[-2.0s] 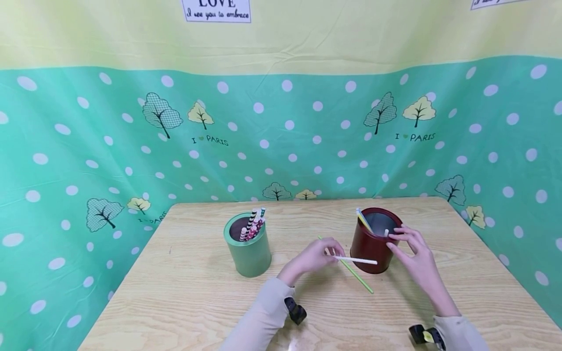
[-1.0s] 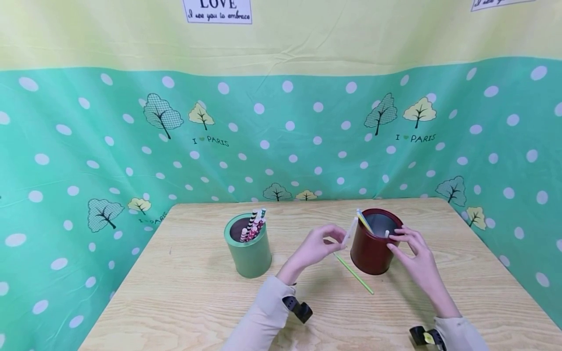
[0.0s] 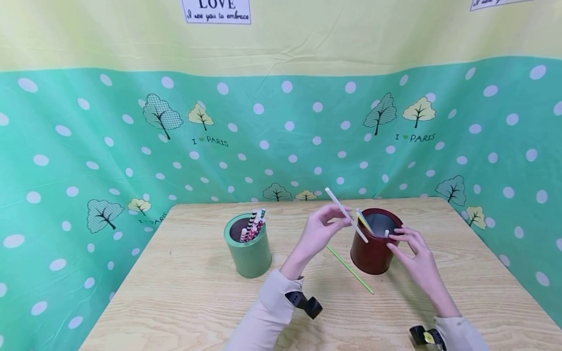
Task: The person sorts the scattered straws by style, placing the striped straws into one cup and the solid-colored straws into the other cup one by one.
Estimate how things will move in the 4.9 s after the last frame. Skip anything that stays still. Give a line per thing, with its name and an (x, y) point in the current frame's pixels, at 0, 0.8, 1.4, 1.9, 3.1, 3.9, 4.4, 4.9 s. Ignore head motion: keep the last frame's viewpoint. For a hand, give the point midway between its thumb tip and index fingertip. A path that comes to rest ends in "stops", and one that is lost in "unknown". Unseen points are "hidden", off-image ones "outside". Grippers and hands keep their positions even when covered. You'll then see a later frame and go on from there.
white straw: (347, 214) (356, 213) (362, 219) (394, 228) stops
left hand: (348, 218) (357, 214) (363, 218) (358, 223) (348, 257) (343, 264) (342, 267) (340, 270)

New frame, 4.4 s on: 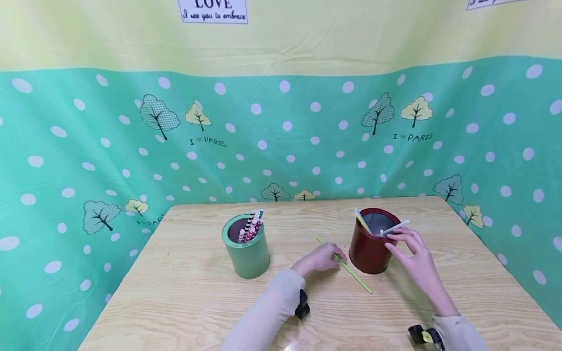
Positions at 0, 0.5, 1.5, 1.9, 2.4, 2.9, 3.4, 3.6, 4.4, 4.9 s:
green straw: (344, 265) (341, 267) (339, 269) (337, 266) (339, 262) (342, 254) (342, 247) (345, 243) (344, 223) (346, 212)
left hand: (340, 267) (338, 270) (337, 272) (336, 271) (337, 264) (338, 257) (340, 251) (341, 248) (344, 226) (347, 215)

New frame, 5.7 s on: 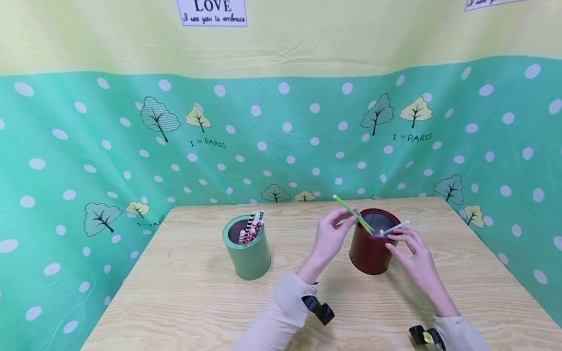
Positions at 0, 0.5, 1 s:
green straw: (355, 214) (365, 225) (367, 227)
left hand: (355, 215) (359, 220) (342, 232)

